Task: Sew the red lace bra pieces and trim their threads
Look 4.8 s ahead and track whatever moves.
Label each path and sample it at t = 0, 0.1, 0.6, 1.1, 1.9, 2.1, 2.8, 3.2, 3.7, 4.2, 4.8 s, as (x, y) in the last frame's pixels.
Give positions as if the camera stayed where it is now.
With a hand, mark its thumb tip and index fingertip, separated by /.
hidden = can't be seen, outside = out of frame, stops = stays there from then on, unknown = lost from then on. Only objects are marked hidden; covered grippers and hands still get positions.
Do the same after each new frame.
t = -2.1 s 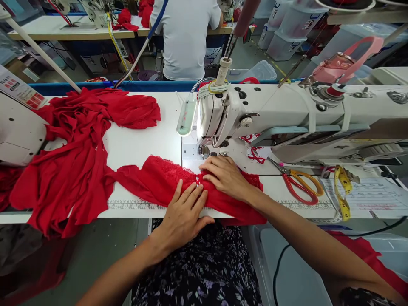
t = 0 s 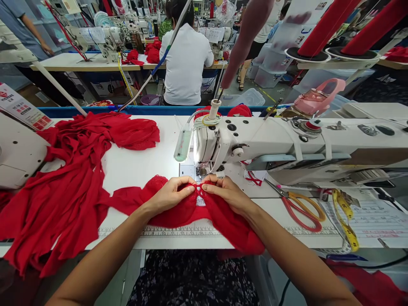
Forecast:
red lace bra: (200, 201) (200, 201) (199, 203) (197, 206) (194, 204) (199, 208) (194, 206) (196, 212) (201, 212) (198, 208) (198, 209)
small metal thread snips: hidden hidden hidden hidden hidden hidden hidden hidden (228, 189) (226, 190) (216, 201)
left hand: (197, 186)/(198, 190) (197, 186)/(198, 190) (194, 187)/(197, 190) (194, 190)/(193, 195) (195, 195)/(193, 189) (213, 230)/(200, 200) (204, 234)/(205, 211) (200, 207)/(195, 189) (205, 199)/(202, 203) (199, 195)/(198, 198) (201, 196)/(201, 198)
right hand: (203, 186)/(205, 188) (203, 186)/(204, 188) (200, 190)/(201, 191) (199, 192)/(200, 193) (194, 192)/(197, 194) (194, 192)/(196, 195) (198, 186)/(198, 189) (210, 200)/(204, 195) (232, 187)/(230, 184) (235, 192)/(231, 195) (216, 194)/(224, 205)

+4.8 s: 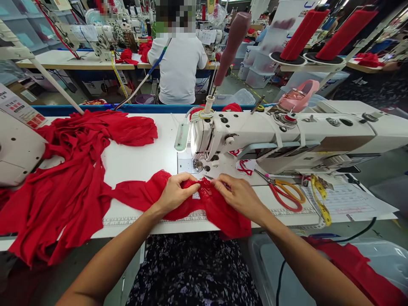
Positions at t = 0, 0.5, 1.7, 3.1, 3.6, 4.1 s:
small metal thread snips: (212, 180) (224, 167) stops
left hand: (199, 184)/(199, 186) (213, 229)/(207, 198) (211, 251)/(206, 212) (201, 255)/(202, 234) (202, 256)/(204, 236) (190, 242)/(191, 225)
right hand: (212, 182)/(219, 192) (222, 192)/(213, 185) (198, 191)/(194, 192) unknown

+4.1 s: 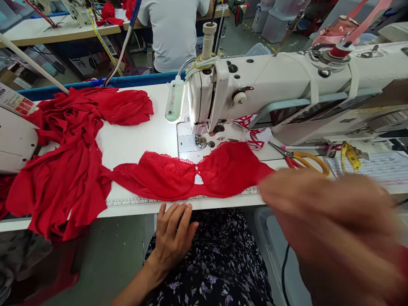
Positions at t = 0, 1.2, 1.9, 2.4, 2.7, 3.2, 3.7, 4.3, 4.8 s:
left hand: (194, 219)/(193, 205) (189, 214)/(186, 195) (193, 183)/(193, 175) (192, 183)/(201, 171) (191, 182)/(201, 171) (207, 198)/(207, 180) (201, 194)/(206, 178) (187, 181)/(194, 172) (187, 180)/(194, 172)
right hand: (256, 200)/(243, 194) (199, 195)/(188, 176) (199, 183)/(196, 167) (204, 173)/(198, 162) (201, 163)/(197, 163) (196, 159)/(198, 163) (203, 159)/(198, 160) (199, 185)/(197, 167) (199, 184)/(197, 166)

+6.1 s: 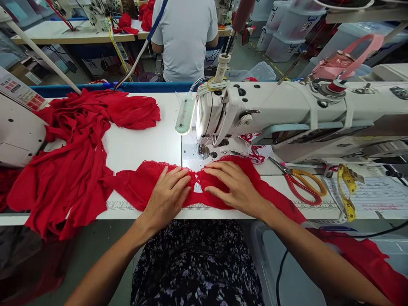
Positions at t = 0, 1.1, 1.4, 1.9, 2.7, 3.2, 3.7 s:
left hand: (187, 187)/(194, 178) (189, 174)/(187, 165) (201, 189)/(201, 178) (211, 212)/(207, 188) (209, 212)/(207, 188) (192, 183)/(195, 175) (191, 183)/(196, 174)
right hand: (208, 186)/(202, 172) (208, 172)/(202, 166) (204, 170)/(201, 171) (200, 167)/(202, 173) (205, 165)/(203, 170) (204, 178)/(198, 179) (206, 178)/(199, 175)

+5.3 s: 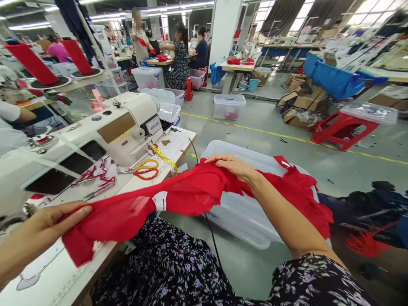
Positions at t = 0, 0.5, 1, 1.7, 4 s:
red lace bra: (161, 202) (126, 228) (106, 252) (81, 270) (78, 273)
left hand: (85, 204)/(96, 205) (28, 253)/(38, 238) (7, 287)/(14, 297) outside (67, 295)/(63, 281)
right hand: (215, 166)/(205, 165) (190, 176)/(180, 178) (173, 188)/(164, 189) (134, 189)/(132, 190) unknown

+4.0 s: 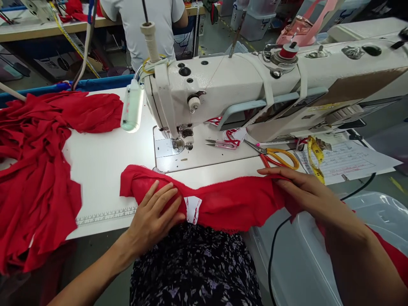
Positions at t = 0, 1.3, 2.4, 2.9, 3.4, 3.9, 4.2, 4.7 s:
red lace bra: (193, 207) (184, 211) (178, 226) (176, 215) (173, 211) (147, 229) (173, 279) (160, 175)
left hand: (182, 214)/(184, 203) (190, 214)/(193, 220) (178, 199)/(182, 193) (181, 187)/(179, 188) (168, 225)/(165, 218) (156, 235)/(158, 220) outside (100, 199)/(120, 184)

